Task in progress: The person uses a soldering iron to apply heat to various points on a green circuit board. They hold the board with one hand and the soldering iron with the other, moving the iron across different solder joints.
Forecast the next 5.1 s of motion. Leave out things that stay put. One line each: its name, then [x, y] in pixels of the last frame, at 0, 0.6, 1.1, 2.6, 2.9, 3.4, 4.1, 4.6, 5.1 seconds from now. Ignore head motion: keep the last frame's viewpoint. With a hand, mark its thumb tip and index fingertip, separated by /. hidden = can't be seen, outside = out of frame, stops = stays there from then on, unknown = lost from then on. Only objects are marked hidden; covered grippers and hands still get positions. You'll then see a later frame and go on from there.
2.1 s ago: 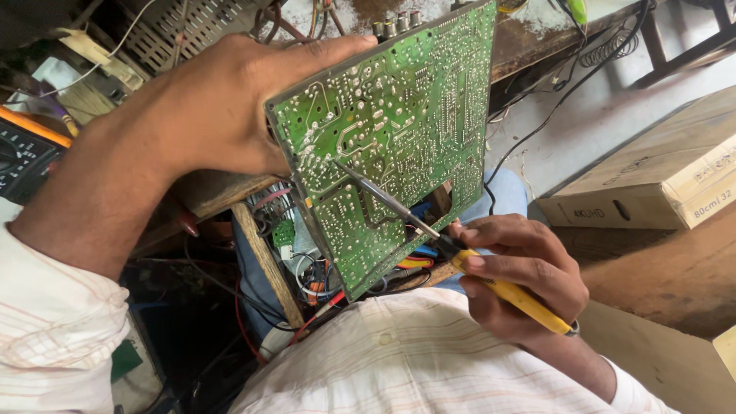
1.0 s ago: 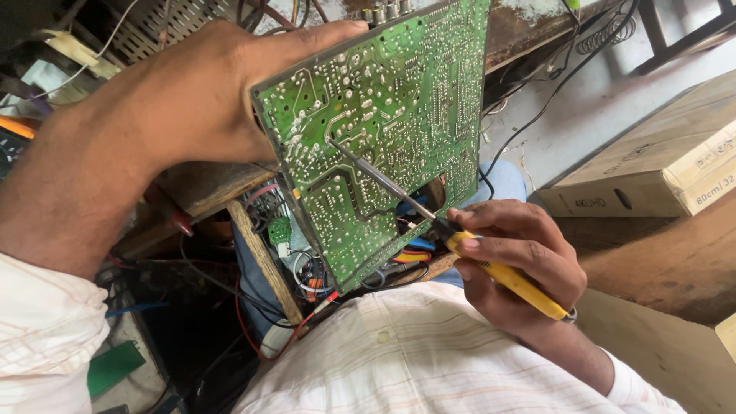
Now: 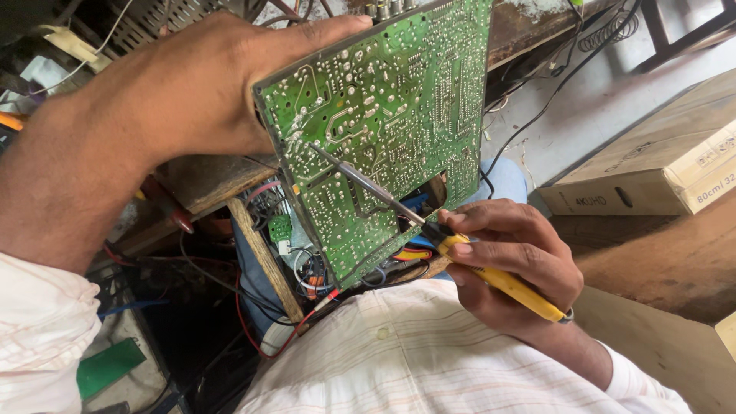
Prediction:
green circuit board: [383, 131] [381, 132] [384, 132] [386, 135] [379, 151] [374, 151] [357, 152] stops
yellow-handled soldering iron: [444, 239] [435, 231] [436, 233] [424, 247] [373, 249] [385, 243] [393, 247] [395, 249] [417, 224]
left hand: [300, 142]/[364, 23] [291, 142]/[362, 24] [292, 142]/[365, 23] [277, 134]/[321, 29] [216, 159]/[186, 106] [244, 169]/[233, 151] [256, 159]/[241, 148] [254, 159]/[231, 153] [243, 165]/[233, 147]
right hand: [439, 260]/[458, 245] [437, 257]/[452, 241] [437, 260]/[451, 245] [426, 258]/[435, 253] [381, 267]/[379, 261] [396, 265]/[393, 252] [397, 268]/[401, 256] [402, 272]/[409, 259] [419, 246]/[424, 232]

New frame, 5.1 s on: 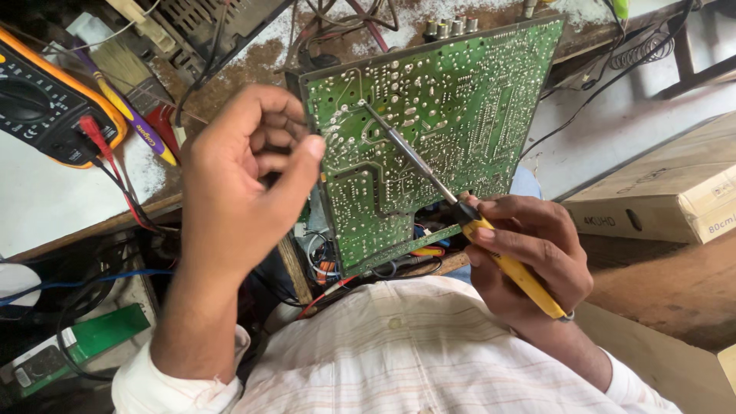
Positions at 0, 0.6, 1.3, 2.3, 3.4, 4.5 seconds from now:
green circuit board: [422, 140] [433, 152] [438, 157] [455, 153] [459, 153] [443, 162]
yellow-handled soldering iron: [469, 220] [455, 233] [538, 221] [532, 229] [550, 219] [656, 15]
left hand: [306, 143]/[300, 124] [321, 132]/[365, 70] [357, 151]/[426, 57] [366, 230]/[430, 72] [381, 224]/[441, 60] [368, 215]/[431, 60]
right hand: [467, 242]/[479, 228] [458, 248]/[463, 244] [560, 251]/[562, 236] [555, 263]/[563, 253] [567, 259]/[581, 242] [669, 16]/[719, 30]

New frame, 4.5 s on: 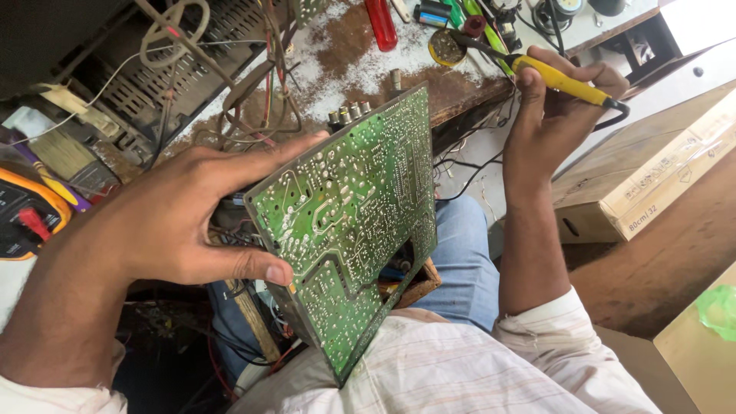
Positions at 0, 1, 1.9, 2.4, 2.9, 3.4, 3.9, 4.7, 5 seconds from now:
green circuit board: [353, 224] [360, 220] [365, 218] stops
yellow-handled soldering iron: [524, 66] [473, 244] [466, 239] [465, 236] [464, 249] [463, 250] [461, 252] [440, 264] [436, 267]
right hand: [533, 66]/[573, 75] [523, 270]/[569, 252] [509, 253]/[558, 239] [516, 257]/[557, 236] [522, 268]/[559, 241] [519, 267]/[556, 241] [516, 272]/[555, 245] [477, 298]/[484, 273] [466, 299]/[477, 280]

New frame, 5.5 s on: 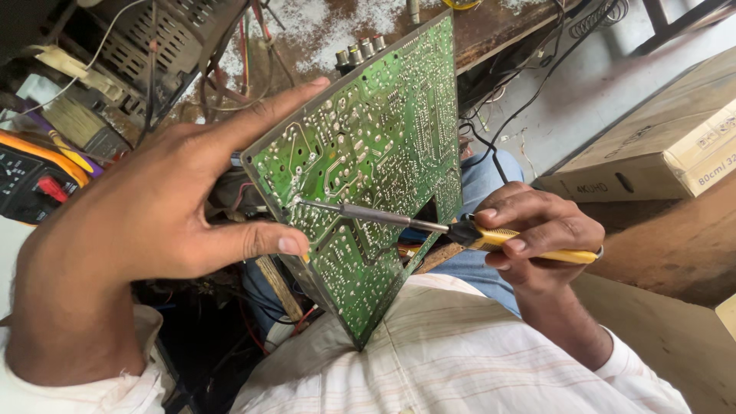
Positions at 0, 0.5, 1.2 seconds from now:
yellow-handled soldering iron: [460, 232] [444, 232] [460, 220]
left hand: [307, 253]/[315, 89] [268, 231]/[282, 96] [243, 223]/[265, 105]
right hand: [495, 265]/[511, 246] [478, 263]/[493, 244] [506, 257]/[509, 230]

